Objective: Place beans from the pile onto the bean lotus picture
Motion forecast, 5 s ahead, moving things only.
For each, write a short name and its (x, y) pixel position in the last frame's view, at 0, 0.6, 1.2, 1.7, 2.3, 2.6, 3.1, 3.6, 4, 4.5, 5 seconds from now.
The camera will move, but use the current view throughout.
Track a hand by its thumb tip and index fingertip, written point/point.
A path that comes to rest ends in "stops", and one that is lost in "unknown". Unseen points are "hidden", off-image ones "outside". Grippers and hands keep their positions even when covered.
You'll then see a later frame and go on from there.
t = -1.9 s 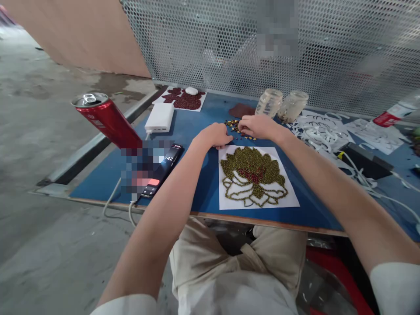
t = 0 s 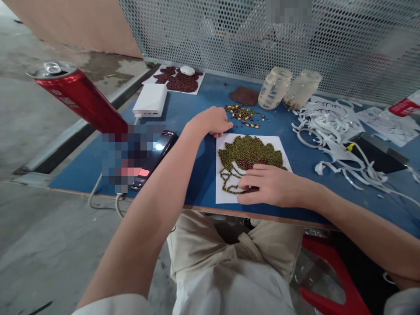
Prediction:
right hand: (247, 196)/(239, 200) (241, 197)/(242, 193) (236, 199)/(244, 194) (252, 116)/(251, 116) (245, 117)/(245, 120) (252, 113)/(249, 114) (248, 198)/(252, 204) (244, 198)/(252, 198) (246, 206)/(255, 205) (267, 102)/(264, 103) (247, 116)/(246, 117)

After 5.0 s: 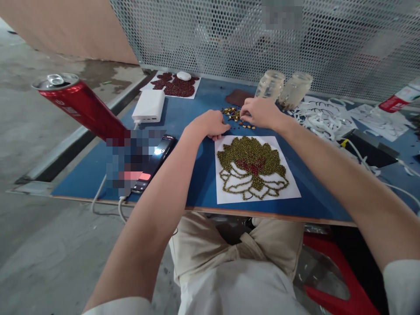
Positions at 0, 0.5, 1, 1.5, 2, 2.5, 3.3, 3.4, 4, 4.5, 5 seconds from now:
right hand: (243, 117)/(242, 119) (244, 108)/(242, 112) (253, 192)/(254, 198) (249, 194)/(253, 199) (260, 191)/(259, 194) (250, 117)/(249, 118) (252, 129)/(252, 132) (252, 161)/(254, 164) (252, 195)/(253, 200) (256, 198)/(253, 201) (262, 202)/(259, 209)

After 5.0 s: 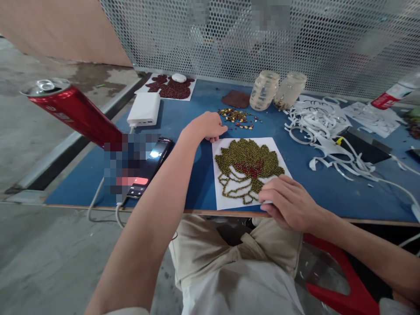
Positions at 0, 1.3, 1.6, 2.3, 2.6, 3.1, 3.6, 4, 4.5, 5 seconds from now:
bean lotus picture on white paper: (251, 171) (251, 171) (251, 171) (251, 171) (251, 171) (251, 171) (251, 171) (251, 171) (251, 171) (263, 169)
left hand: (224, 133)/(219, 140) (224, 132)/(218, 140) (224, 132)/(218, 140) (223, 133)/(219, 140) (223, 133)/(218, 140) (223, 133)/(218, 140) (225, 134)/(220, 140) (223, 132)/(220, 136) (230, 139)/(229, 144) (242, 139)/(240, 144)
right hand: (262, 202)/(258, 209) (247, 121)/(248, 124) (251, 113)/(251, 113) (258, 201)/(256, 205) (254, 200)/(255, 205) (250, 199)/(258, 197) (259, 147)/(267, 149) (255, 118)/(254, 119) (246, 118)/(245, 120) (276, 125)/(272, 126)

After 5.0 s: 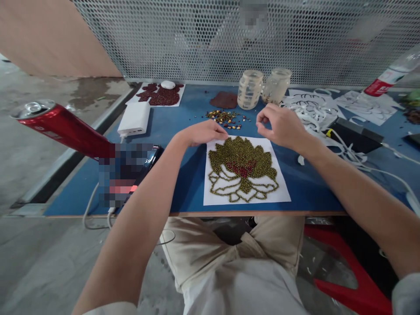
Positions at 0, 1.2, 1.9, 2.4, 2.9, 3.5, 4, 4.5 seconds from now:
clear jar of mixed beans: (276, 88) (276, 88) (276, 88) (276, 88) (276, 88) (276, 88) (284, 90) (252, 111)
left hand: (228, 140)/(228, 145) (228, 138)/(210, 144) (224, 144)/(215, 148) (225, 145)/(215, 149) (224, 145)/(217, 149) (227, 143)/(211, 144) (230, 139)/(212, 142) (244, 136)/(242, 94)
right hand: (260, 124)/(258, 125) (257, 168)/(258, 168) (256, 153)/(260, 153) (258, 146)/(262, 147) (257, 122)/(252, 117) (274, 98)/(291, 70) (282, 99)/(286, 90) (257, 129)/(258, 127)

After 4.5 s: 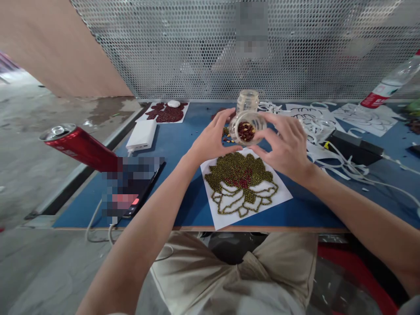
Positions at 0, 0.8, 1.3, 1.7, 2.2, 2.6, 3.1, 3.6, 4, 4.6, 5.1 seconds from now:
clear jar of mixed beans: (247, 128) (243, 140) (246, 135) (252, 123) (271, 111) (266, 114) (269, 117) (261, 125) (254, 124) (250, 124) (249, 124)
left hand: (242, 150)/(239, 113) (242, 151)/(244, 117) (254, 159)/(250, 115) (258, 149)/(247, 117) (209, 147)/(185, 140) unknown
right hand: (253, 144)/(254, 142) (247, 153)/(248, 123) (259, 149)/(247, 126) (265, 129)/(252, 126) (282, 114)/(266, 114) (277, 118)/(262, 119) (270, 119)/(274, 117) (258, 129)/(269, 118) (249, 132)/(262, 111) (248, 134)/(258, 105) (246, 136)/(257, 103)

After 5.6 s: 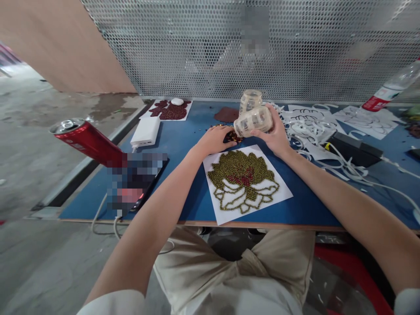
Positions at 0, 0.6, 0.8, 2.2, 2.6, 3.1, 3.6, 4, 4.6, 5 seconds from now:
clear jar of mixed beans: (253, 122) (267, 111) hidden hidden (275, 109) stops
left hand: (236, 143)/(235, 131) (235, 142)/(236, 130) (235, 141)/(236, 131) (222, 139)/(221, 143) (221, 153)/(217, 156) (219, 154)/(214, 155) (221, 151)/(218, 156) stops
right hand: (252, 133)/(264, 104) (269, 117)/(279, 106) unknown

